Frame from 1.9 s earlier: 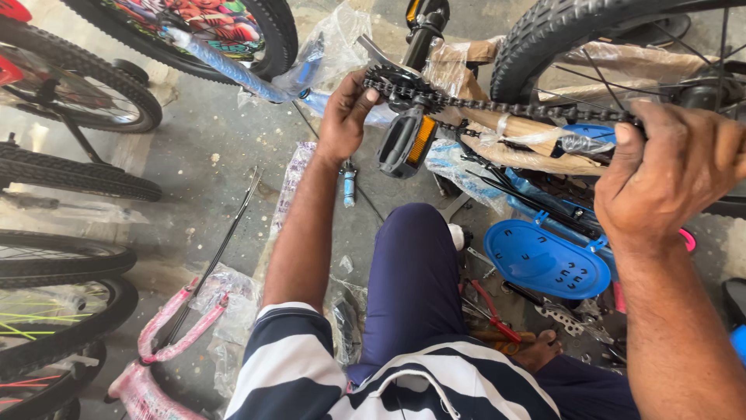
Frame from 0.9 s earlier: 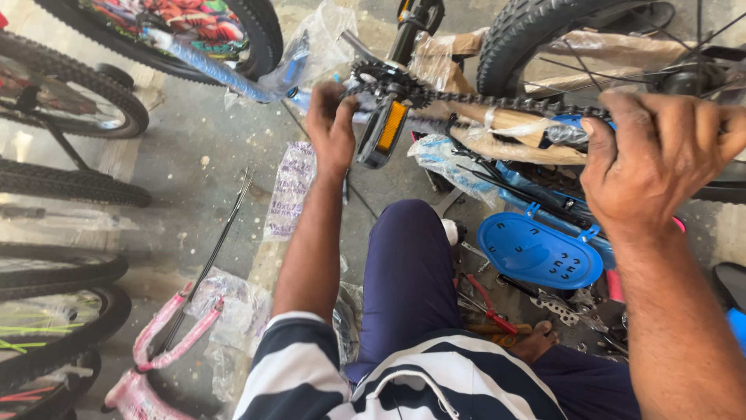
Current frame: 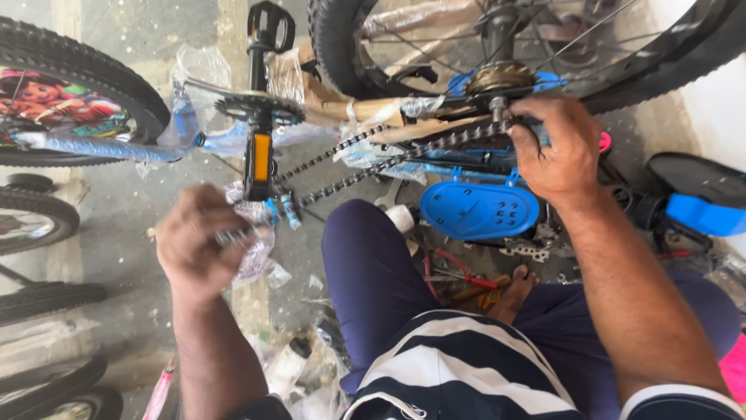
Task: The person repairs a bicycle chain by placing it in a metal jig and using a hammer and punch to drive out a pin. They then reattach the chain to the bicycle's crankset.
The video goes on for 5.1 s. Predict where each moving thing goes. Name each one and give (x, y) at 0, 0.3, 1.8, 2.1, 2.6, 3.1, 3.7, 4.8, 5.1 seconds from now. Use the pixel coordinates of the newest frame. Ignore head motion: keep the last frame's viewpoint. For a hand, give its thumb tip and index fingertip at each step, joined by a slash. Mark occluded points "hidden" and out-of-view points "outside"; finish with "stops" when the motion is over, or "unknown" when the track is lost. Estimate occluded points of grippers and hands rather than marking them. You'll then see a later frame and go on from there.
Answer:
bicycle chain: (373, 170) (425, 239) (436, 193) (429, 190) (434, 179) (424, 179) (421, 163) (450, 146) (450, 146)
left hand: (269, 234)/(245, 222) (372, 310)/(366, 287) (458, 196)/(462, 195) (453, 184)/(457, 182) (427, 186)/(423, 181) (408, 191)/(410, 184) (433, 199)/(442, 179) (420, 268)/(415, 269) (443, 254)/(441, 252)
right hand: (513, 123)/(523, 117) (576, 140)/(572, 144) (564, 208)/(572, 195) (539, 257)/(528, 236) (432, 256)/(431, 247) (409, 267)/(406, 257) (460, 264)/(456, 255) (560, 281)/(566, 279) (551, 275)/(561, 275)

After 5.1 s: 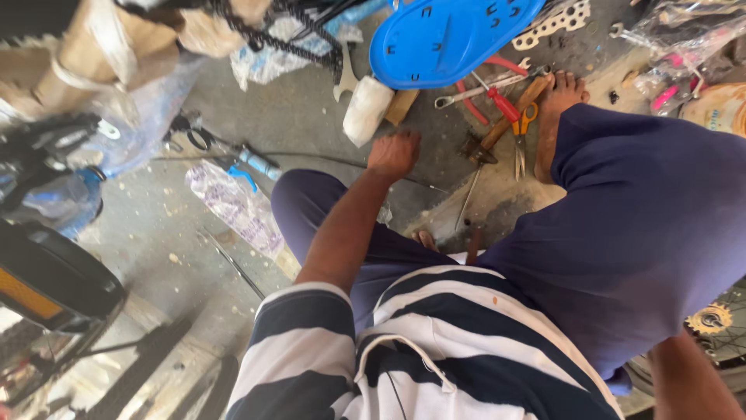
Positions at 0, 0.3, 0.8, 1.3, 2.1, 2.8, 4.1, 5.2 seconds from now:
bicycle chain: (297, 52) (297, 52) (297, 52) (297, 52) (297, 52) (297, 52) (340, 120) (361, 146)
red-brown metal jig: hidden (709, 347) (536, 260) (396, 188) (354, 144) (334, 135) stops
white plastic-wrapped bottle: (367, 111) (356, 126) (199, 133) stops
small wooden block: (401, 106) (367, 111) (307, 119) (294, 102) stops
left hand: (410, 149)/(408, 147) (395, 131)/(399, 117) (351, 126)/(336, 110) (269, 124)/(273, 121) (242, 134)/(251, 131) (280, 130)/(264, 128) (344, 145)/(347, 126) (346, 157)/(330, 134)
right hand: (532, 133)/(548, 116) (486, 122)/(507, 105) (483, 151)/(516, 130) (415, 231)/(448, 195) (329, 164)/(324, 150) (318, 163)/(315, 160) (368, 131)/(368, 120) (435, 100)/(431, 90)

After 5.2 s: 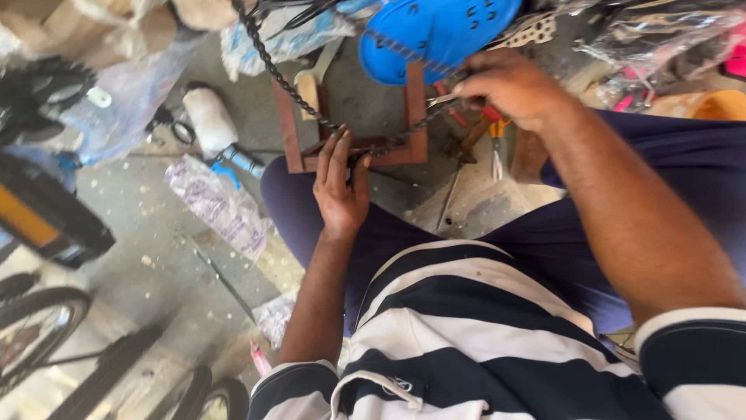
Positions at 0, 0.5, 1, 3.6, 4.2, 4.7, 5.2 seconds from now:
bicycle chain: (379, 142) (418, 130) (353, 139) (292, 155) (357, 116) (360, 123) (373, 140)
left hand: (365, 153)/(352, 130) (413, 143)/(410, 123) (406, 127)/(404, 111) (365, 112)/(355, 115) (348, 111)/(344, 104) (346, 112)/(342, 108) (365, 143)/(368, 142)
right hand: (452, 97)/(445, 88) (455, 81)/(452, 71) unknown

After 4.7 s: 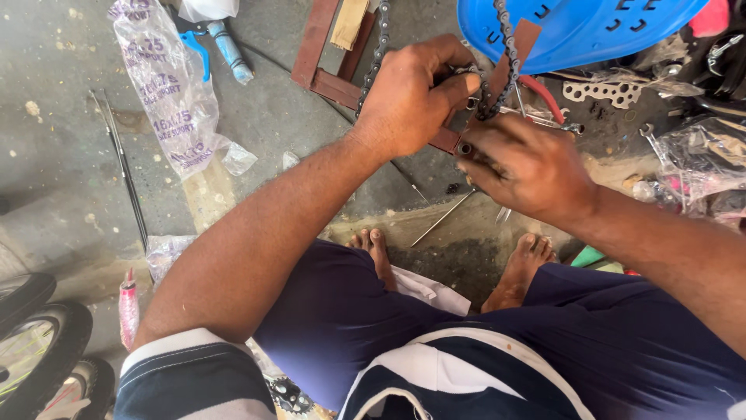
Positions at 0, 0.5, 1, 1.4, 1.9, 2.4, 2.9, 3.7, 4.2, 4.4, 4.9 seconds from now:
bicycle chain: (490, 105) (493, 135) (490, 105) (460, 140) (459, 141) (460, 142) (456, 140) (462, 142) (457, 131) (468, 131) (470, 130)
wooden-handled hammer: (476, 179) (476, 179) (476, 179) (476, 179) (476, 179) (489, 172) (488, 198) (425, 154) (453, 221) (469, 247) (433, 238)
small metal nut: (465, 148) (457, 143) (449, 137) hidden hidden hidden hidden hidden hidden hidden hidden
left hand: (472, 82)/(467, 75) (475, 133)/(473, 134) (441, 128)/(439, 120) (439, 129)/(429, 125) (437, 127)/(429, 125) (430, 133)/(441, 125) (426, 131)/(437, 121) (431, 128)/(440, 120) (436, 125)/(443, 114) (438, 122)/(443, 114) (431, 125)/(441, 117)
right hand: (465, 165)/(474, 137) (480, 159)/(500, 119) (477, 161)/(490, 143) (476, 161)/(489, 145) (477, 159)/(489, 142) (503, 175)/(499, 165) (526, 210)/(528, 194) (514, 144)/(508, 138) (535, 226)/(520, 200) (502, 257)/(492, 247) (470, 226)/(465, 213)

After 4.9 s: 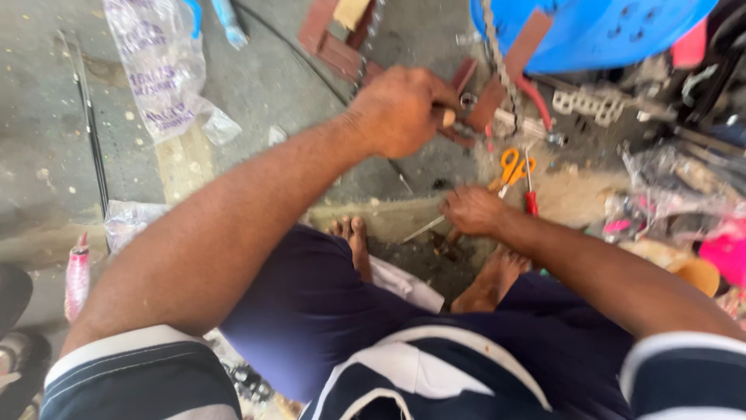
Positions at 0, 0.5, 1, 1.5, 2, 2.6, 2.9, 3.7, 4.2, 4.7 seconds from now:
bicycle chain: (484, 131) (482, 140) (482, 143) (481, 143) (484, 141) (497, 141) (496, 124) (494, 117) (488, 110) (480, 57)
wooden-handled hammer: (449, 243) (449, 243) (449, 243) (449, 243) (449, 243) (449, 243) (454, 238) outside outside (462, 231)
long steel punch: (429, 226) (592, 145) (541, 147) (536, 144) (536, 133) (505, 111) (524, 99) (520, 107) (515, 101) (484, 93)
left hand: (445, 119)/(455, 112) (448, 120)/(456, 113) (450, 119)/(455, 112) (451, 117)/(456, 114) (439, 122)/(442, 113) (479, 144)/(503, 111) (475, 144)/(497, 116) (472, 143)/(488, 122) (477, 138)/(494, 111) (480, 129)/(494, 104)
right hand: (453, 225)/(449, 212) (609, 147)/(615, 125) (554, 136)/(590, 117) (542, 137)/(582, 117) (527, 144)/(580, 125) (490, 188)/(491, 179) (461, 232)/(459, 227) (578, 225)/(581, 160) (532, 216)/(523, 162) (472, 241)/(457, 222)

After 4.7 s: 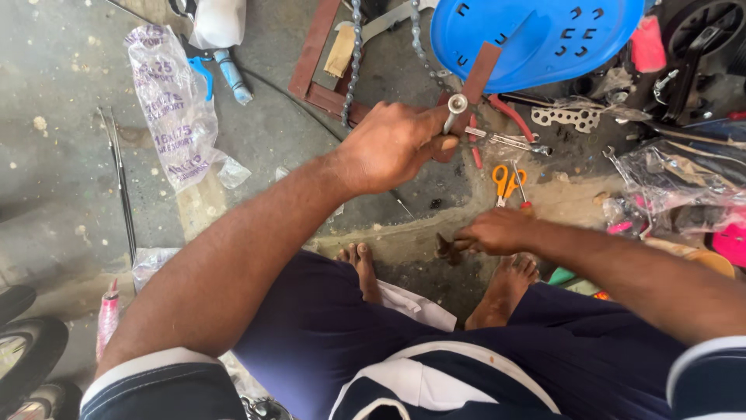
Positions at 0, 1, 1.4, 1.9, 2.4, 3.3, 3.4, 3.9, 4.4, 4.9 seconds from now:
bicycle chain: (441, 87) (461, 128) (450, 144) (467, 125) (380, 133) (360, 99) stops
wooden-handled hammer: (460, 245) (469, 213) stops
long steel punch: (452, 117) (408, 54) (433, 222) (380, 255) (380, 255) (380, 255) (380, 255) (380, 255) hidden hidden
left hand: (451, 147)/(459, 124) (454, 151)/(455, 146) (441, 203)/(446, 184) (454, 164)/(452, 157) (441, 197)/(435, 187) (445, 205)/(456, 177) (455, 204)/(462, 166) (429, 235)/(444, 228) (446, 241)/(455, 243) (446, 235)/(452, 236)
right hand: (473, 254)/(458, 238) (473, 150)/(470, 135) (492, 151)/(486, 129) (511, 167)/(494, 145) (538, 134)/(516, 122) (461, 208)/(459, 200) (471, 203)/(463, 196) (478, 157)/(479, 145) (453, 73)/(462, 49) (454, 62)/(449, 50)

